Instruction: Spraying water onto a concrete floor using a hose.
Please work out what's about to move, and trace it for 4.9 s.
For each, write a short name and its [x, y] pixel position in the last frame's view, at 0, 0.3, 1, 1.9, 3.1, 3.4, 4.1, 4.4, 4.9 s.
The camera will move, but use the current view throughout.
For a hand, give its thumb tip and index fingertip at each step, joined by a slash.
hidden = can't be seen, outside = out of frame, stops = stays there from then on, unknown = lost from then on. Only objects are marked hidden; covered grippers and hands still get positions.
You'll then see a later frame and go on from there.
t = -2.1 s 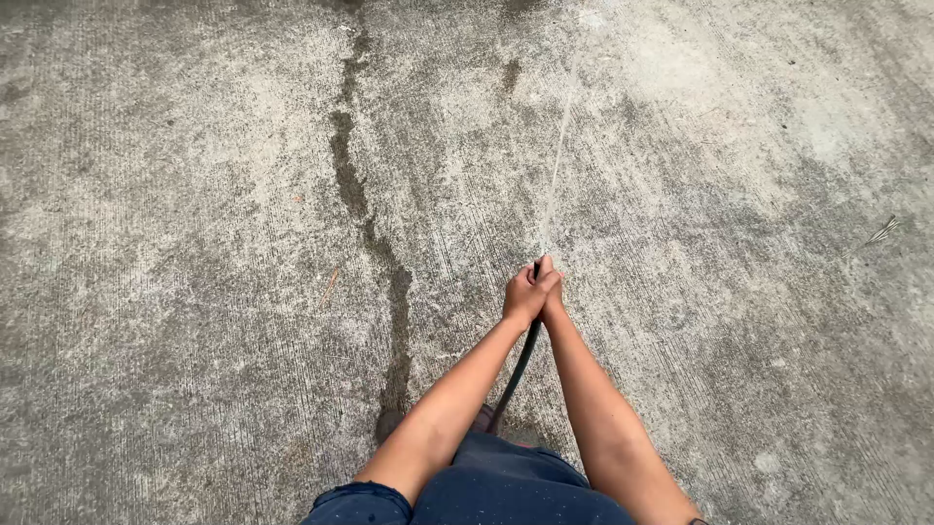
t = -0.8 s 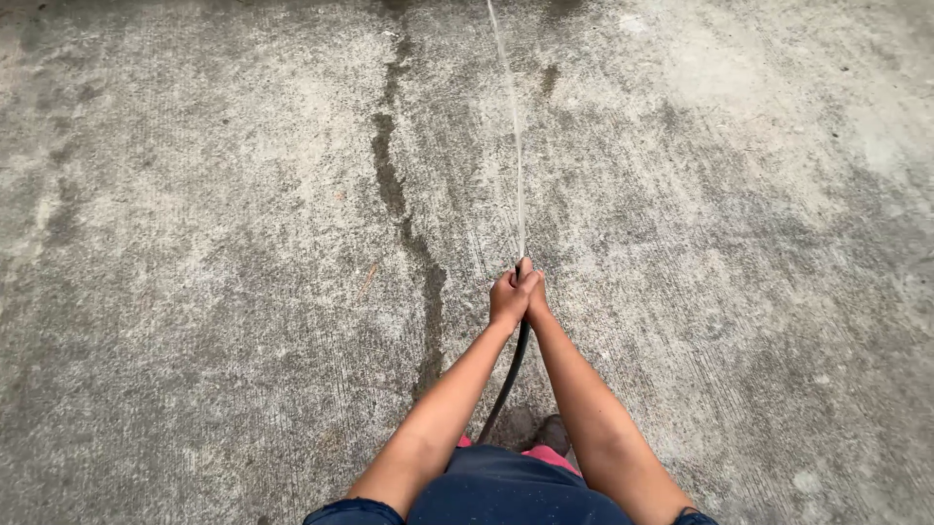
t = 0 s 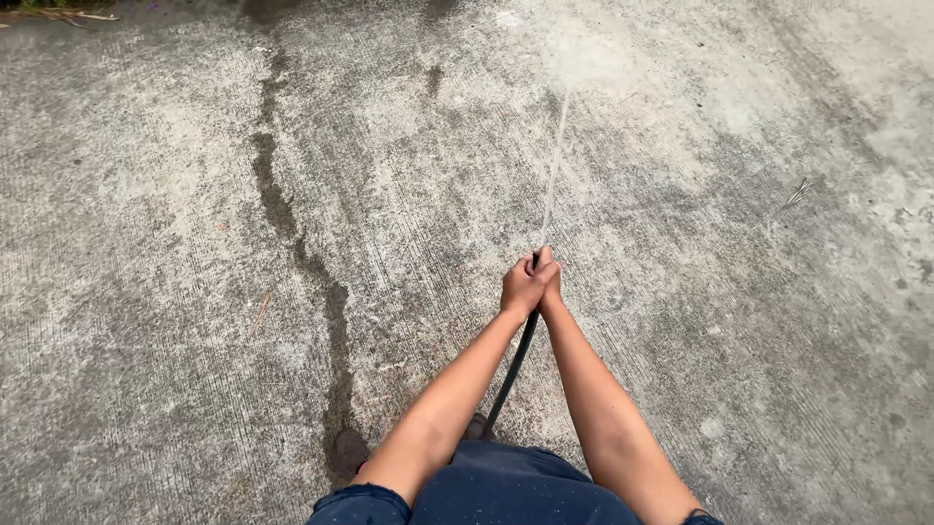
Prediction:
dark green garden hose: [524, 344] [528, 345] [528, 339] [519, 336] [533, 308] [540, 290] [545, 262] [535, 256] [586, 206]
left hand: [557, 265]/[541, 274] [554, 268]/[542, 269] [555, 262]/[543, 267] [537, 259]/[524, 262] [565, 228]/[548, 232] [578, 212]/[556, 221] [581, 168]/[562, 182] [570, 165]/[557, 179] [618, 114]/[605, 129]
right hand: [539, 247]/[534, 260] [532, 254]/[528, 268] [535, 249]/[526, 268] [517, 248]/[510, 264] [540, 214]/[531, 231] [549, 199]/[543, 215] [555, 166]/[550, 179] [543, 179]/[547, 177] [589, 127]/[582, 142]

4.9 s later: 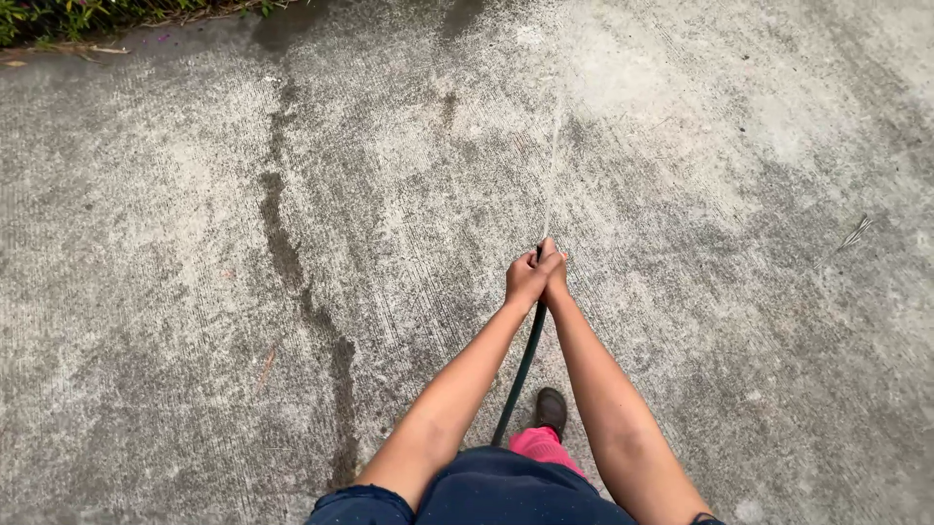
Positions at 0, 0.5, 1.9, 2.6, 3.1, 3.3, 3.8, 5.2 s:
dark green garden hose: [533, 341] [595, 284] [592, 304] [574, 307] [541, 319] [539, 323] stops
left hand: [560, 256]/[550, 264] [618, 202]/[598, 221] [608, 238]/[595, 254] [579, 239]/[569, 257] [520, 250]/[517, 265] [513, 257]/[510, 270] [517, 254]/[514, 273] [520, 260]/[518, 277]
right hand: [543, 239]/[537, 253] [593, 187]/[587, 207] [582, 226]/[574, 242] [554, 230]/[552, 250] [492, 246]/[498, 269] [485, 249]/[493, 269] [488, 248]/[495, 267] [495, 253]/[499, 273]

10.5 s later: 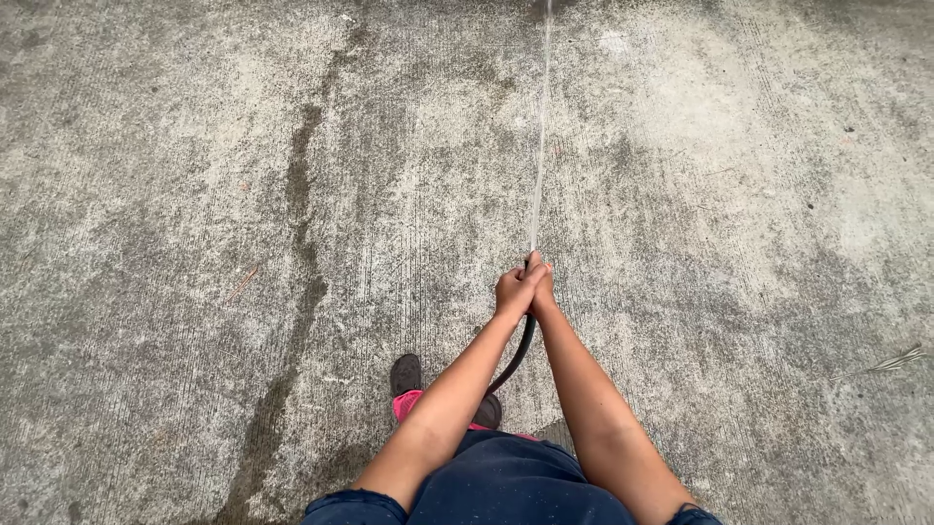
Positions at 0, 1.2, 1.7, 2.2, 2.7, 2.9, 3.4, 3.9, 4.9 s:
dark green garden hose: [527, 335] [551, 326] [566, 331] [565, 334] [580, 333] [587, 336] [610, 333] [610, 336] [621, 342]
left hand: [546, 266]/[534, 284] [589, 246]/[576, 257] [605, 250]/[588, 260] [612, 250]/[595, 263] [643, 251]/[621, 265] [651, 252]/[629, 266] [676, 246]/[655, 262] [665, 253]/[648, 267] [689, 280]/[668, 284]
right hand: [534, 249]/[524, 265] [581, 228]/[569, 246] [580, 239]/[570, 255] [580, 240]/[573, 247] [617, 238]/[604, 248] [628, 239]/[613, 250] [641, 234]/[636, 247] [639, 241]/[629, 259] [664, 262]/[652, 274]

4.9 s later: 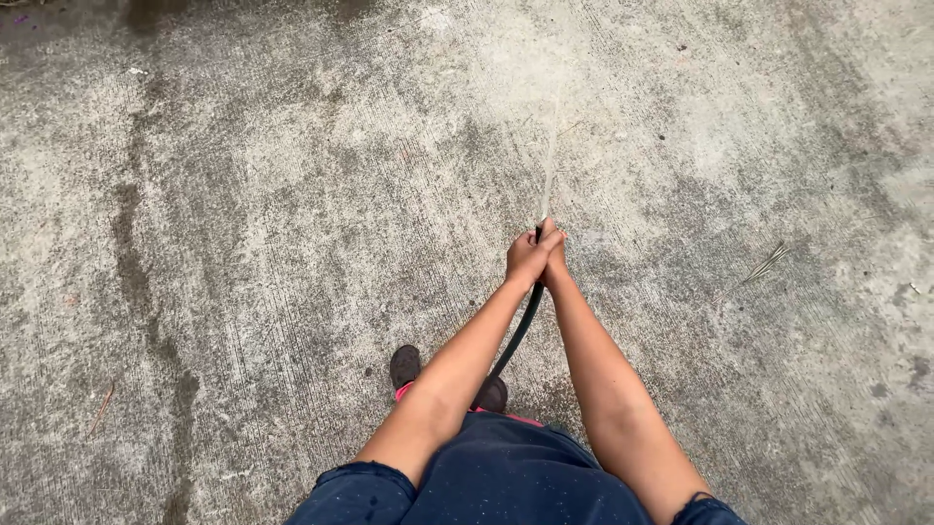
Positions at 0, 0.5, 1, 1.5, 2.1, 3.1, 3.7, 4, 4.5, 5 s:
left hand: [562, 234]/[549, 242] [554, 235]/[545, 246] [550, 234]/[539, 244] [551, 233]/[538, 245] [538, 235]/[524, 247] [546, 238]/[532, 244] [570, 243]/[553, 254] [576, 246]/[560, 255] stops
right hand: [544, 218]/[538, 233] [538, 219]/[528, 235] [532, 221]/[523, 236] [533, 218]/[523, 234] [518, 221]/[513, 242] [527, 222]/[520, 240] [553, 225]/[544, 244] [558, 229]/[550, 246] stops

